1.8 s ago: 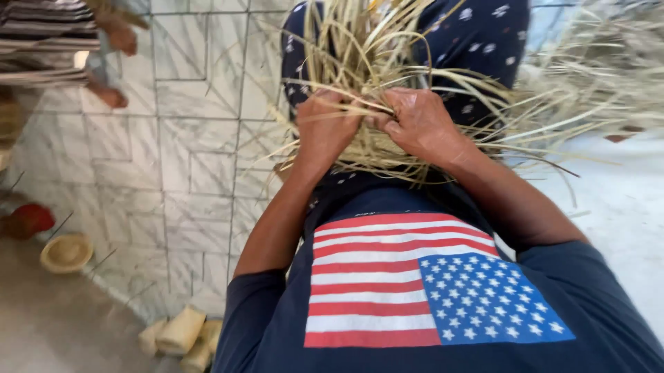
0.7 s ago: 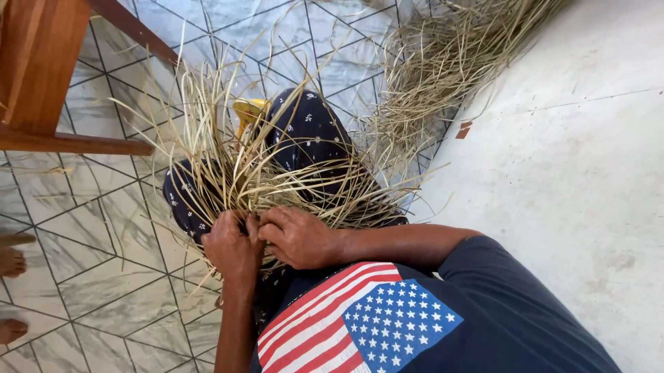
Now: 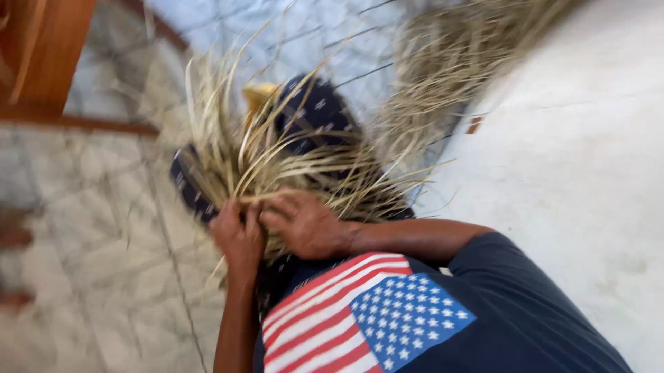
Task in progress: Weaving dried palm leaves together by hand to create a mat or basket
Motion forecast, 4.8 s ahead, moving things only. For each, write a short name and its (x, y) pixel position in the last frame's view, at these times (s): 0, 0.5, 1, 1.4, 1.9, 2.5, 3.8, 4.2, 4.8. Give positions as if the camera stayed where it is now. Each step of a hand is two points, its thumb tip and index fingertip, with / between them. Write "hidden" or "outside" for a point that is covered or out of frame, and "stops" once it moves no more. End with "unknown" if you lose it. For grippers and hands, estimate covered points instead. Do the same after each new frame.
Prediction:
partly woven palm-leaf basket: (259, 186) (274, 191) (274, 192) (269, 193) (264, 200) (268, 193) (270, 195) (273, 195) (273, 200)
left hand: (259, 199)/(252, 211) (243, 184)/(246, 190) (177, 154)/(188, 158) (131, 186)/(137, 191) (240, 222)/(239, 223) (248, 215)/(249, 213) (256, 218)/(254, 220) (256, 217)/(257, 219) (254, 230)/(252, 225)
right hand: (272, 230)/(259, 213) (276, 236)/(266, 205) (280, 232)/(268, 204) (279, 232)/(266, 197) (242, 203)/(242, 201) (263, 201)/(272, 194) (269, 216)/(275, 213) (266, 218)/(277, 210) (261, 213)/(264, 216)

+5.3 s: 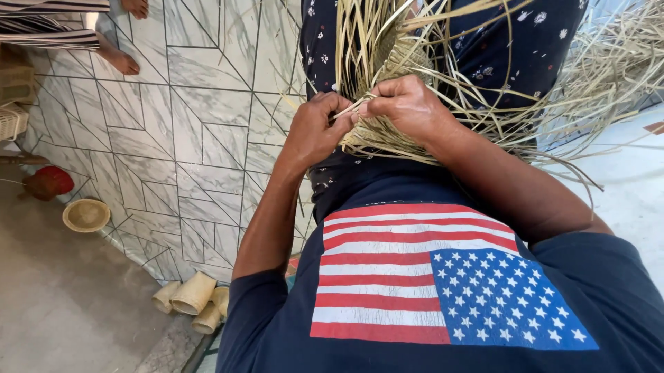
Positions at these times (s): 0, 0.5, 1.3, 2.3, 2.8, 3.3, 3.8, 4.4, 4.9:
partly woven palm-leaf basket: (391, 98) (393, 93) (400, 91) (410, 81) (414, 84) (395, 81) (384, 71) (392, 71) (393, 76)
left hand: (353, 116)/(352, 115) (353, 113)/(351, 106) (373, 92)/(364, 101) (390, 71)/(377, 89) (402, 87)/(391, 82) (247, 71)/(236, 73) (285, 86)/(282, 94) (290, 93)/(286, 101) (257, 92)/(263, 88)
right hand: (366, 111)/(363, 115) (367, 134)/(391, 129) (416, 52)/(429, 49) (429, 96)/(443, 84) (418, 91)/(440, 85) (415, 73)/(422, 65) (409, 61)/(415, 57) (412, 55)/(420, 50) (416, 63)/(425, 61)

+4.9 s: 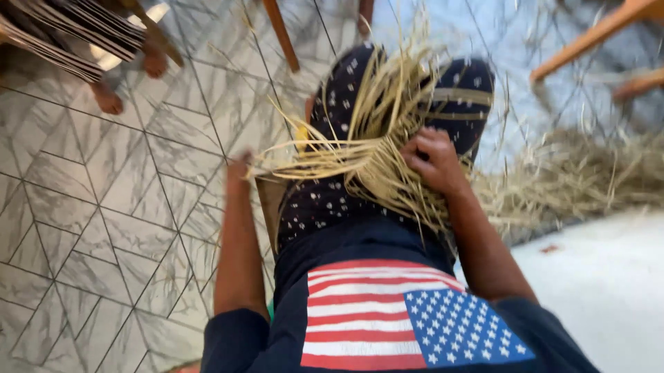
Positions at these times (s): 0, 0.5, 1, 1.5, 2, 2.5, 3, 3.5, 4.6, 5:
partly woven palm-leaf basket: (382, 161) (386, 166) (408, 153) (386, 172) (372, 165) (379, 158) (378, 156) (377, 158) (382, 161) (383, 162)
single dried palm-leaf strip: (252, 171) (274, 180) (274, 223) (317, 206) hidden hidden hidden hidden hidden hidden
left hand: (245, 152)/(249, 152) (168, 95)/(235, 81) (382, 144)/(372, 148) (315, 218)/(310, 217) (215, 267)/(201, 239) (355, 176)/(341, 168) (349, 168)/(343, 169) (342, 169)/(342, 171) (359, 170)/(362, 165) (360, 170)/(365, 167)
right hand: (400, 156)/(405, 157) (411, 162)/(412, 162) (405, 198)/(411, 196) (381, 225)/(380, 213) (361, 215)/(361, 197) (362, 206)/(366, 195) (368, 197)/(371, 193) (379, 166)/(376, 162) (372, 158)/(379, 167) (368, 166)/(378, 173)

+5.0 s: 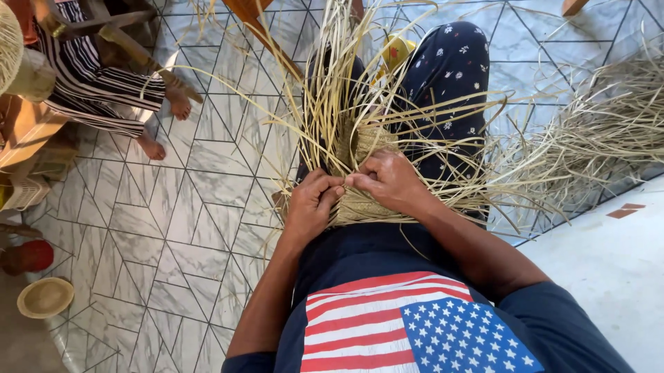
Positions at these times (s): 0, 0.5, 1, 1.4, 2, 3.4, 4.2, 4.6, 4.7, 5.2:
left hand: (342, 189)/(347, 184) (344, 188)/(343, 183) (344, 190)/(345, 188) (343, 191)/(343, 190) (342, 189)/(342, 187) (344, 191)/(344, 192) (338, 198)/(337, 198) stops
right hand: (349, 183)/(365, 185) (357, 181)/(365, 187) (355, 185)/(365, 187) (352, 191)/(360, 194) (350, 185)/(361, 191) (353, 190)/(368, 193) (350, 191)/(364, 192) (346, 195)/(365, 194) (347, 192)/(364, 193) (346, 199)/(366, 197)

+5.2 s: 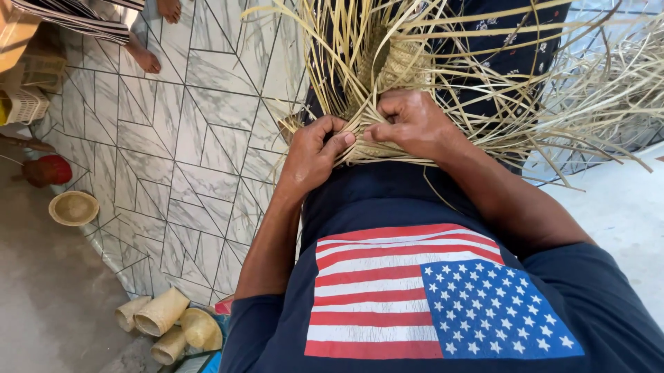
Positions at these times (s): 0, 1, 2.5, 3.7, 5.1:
partly woven palm-leaf basket: (387, 98) (390, 104) (391, 97) (394, 106) (395, 110)
left hand: (352, 137)/(350, 136) (346, 127)/(347, 126) (361, 121)/(361, 118) (363, 116)/(362, 116) (359, 116)/(360, 116)
right hand: (364, 137)/(389, 135) (418, 86)/(429, 87) (374, 118)/(387, 109) (408, 107)/(404, 105) (370, 94)/(368, 87)

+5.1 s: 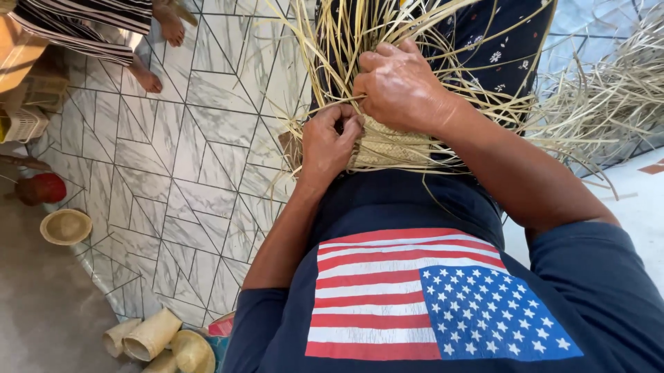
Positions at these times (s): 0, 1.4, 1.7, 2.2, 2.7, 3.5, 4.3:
partly woven palm-leaf basket: (389, 116) (394, 105) (396, 103) (397, 108) (395, 112) (392, 110) (396, 103)
left hand: (356, 121)/(357, 122) (363, 109)/(356, 120) (373, 109)/(362, 111) (364, 113)/(363, 112) (371, 113)/(360, 121) (369, 109)/(368, 107) (375, 100)/(369, 113)
right hand: (366, 102)/(364, 96) (382, 120)/(400, 118) (372, 99)/(389, 113) (378, 100)/(388, 93) (373, 93)/(379, 83) (372, 99)/(386, 97) (398, 118)/(405, 108)

